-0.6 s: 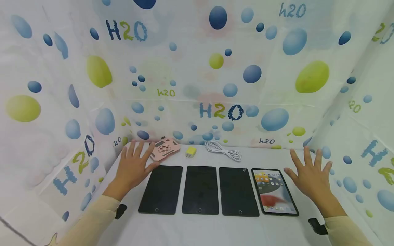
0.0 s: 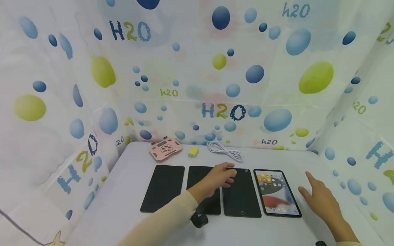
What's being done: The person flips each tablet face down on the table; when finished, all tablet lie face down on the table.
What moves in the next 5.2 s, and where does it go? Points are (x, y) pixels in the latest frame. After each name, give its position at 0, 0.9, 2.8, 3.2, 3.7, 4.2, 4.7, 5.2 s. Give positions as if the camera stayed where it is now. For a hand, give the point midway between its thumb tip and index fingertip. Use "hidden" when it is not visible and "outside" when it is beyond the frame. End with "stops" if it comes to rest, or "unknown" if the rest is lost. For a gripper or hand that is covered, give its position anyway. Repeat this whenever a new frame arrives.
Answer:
gray tablet with colorful screen: (276, 192) (276, 192) (273, 183) (269, 181) (271, 182) (277, 184) (278, 190) (278, 191)
left hand: (229, 168) (266, 190) (269, 187) (270, 183) (268, 184) (268, 192) (265, 199) (262, 196)
right hand: (298, 180) (289, 189) unknown

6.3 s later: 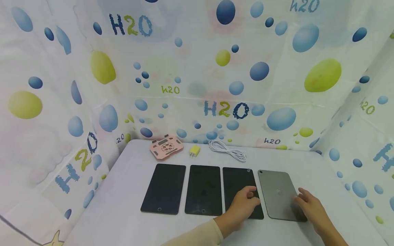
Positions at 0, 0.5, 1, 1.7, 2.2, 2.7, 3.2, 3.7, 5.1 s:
dark gray tablet with screen sticker: (242, 192) (242, 192) (242, 192) (242, 192) (242, 187) (242, 186) (241, 184) (243, 182) (248, 184)
left hand: (254, 194) (229, 185) (227, 185) (229, 186) (234, 187) (236, 187) (244, 184) (245, 186) (234, 199)
right hand: (292, 191) (275, 185) (257, 188) (256, 187) (252, 184) (249, 183) (244, 180) (242, 177) (256, 182)

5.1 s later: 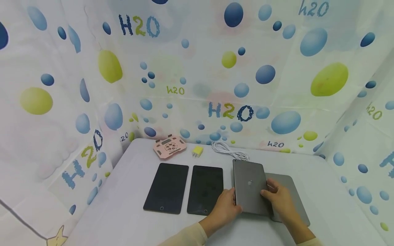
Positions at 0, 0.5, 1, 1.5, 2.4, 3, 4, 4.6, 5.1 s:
dark gray tablet with black screen: (206, 189) (206, 189) (206, 189) (206, 189) (206, 189) (206, 189) (206, 186) (204, 182) (204, 181)
left hand: (237, 201) (233, 202) (229, 201) (231, 203) (190, 183) (192, 189) (199, 192) (203, 195) (202, 198)
right hand: (259, 185) (254, 188) (248, 195) (247, 198) (229, 189) (217, 188) (214, 187) (209, 184) (209, 183)

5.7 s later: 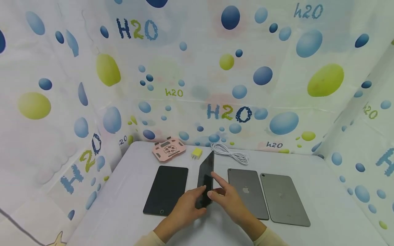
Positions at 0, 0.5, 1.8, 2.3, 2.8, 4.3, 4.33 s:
dark gray tablet with black screen: (206, 180) (210, 178) (208, 184) (209, 188) stops
left hand: (202, 198) (205, 192) (194, 199) (193, 203) (193, 204) (160, 195) (160, 195)
right hand: (204, 182) (201, 184) (212, 186) (211, 188) (210, 189) (183, 186) (182, 186)

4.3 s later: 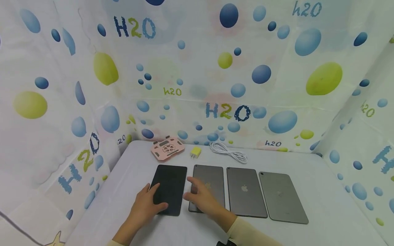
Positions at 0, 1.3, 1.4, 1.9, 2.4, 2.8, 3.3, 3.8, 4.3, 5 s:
dark gray tablet with black screen: (167, 189) (167, 187) (167, 186) (166, 184) (163, 180) (164, 178) (165, 176) (163, 179) (162, 181) (166, 186)
left hand: (158, 194) (162, 204) (162, 203) (158, 200) (155, 197) (155, 195) (156, 191) (152, 188) (145, 188) (148, 199)
right hand: (180, 185) (173, 184) (173, 185) (170, 187) (165, 181) (162, 178) (158, 180) (160, 190) (168, 190) (172, 197)

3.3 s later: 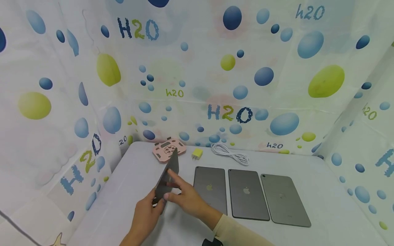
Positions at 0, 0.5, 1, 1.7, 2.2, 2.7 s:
dark gray tablet with black screen: (167, 178) (165, 181) (164, 182) (168, 188) stops
left hand: (158, 193) (154, 190) (147, 190) (149, 201) stops
right hand: (161, 182) (162, 192) (170, 192) (174, 199) stops

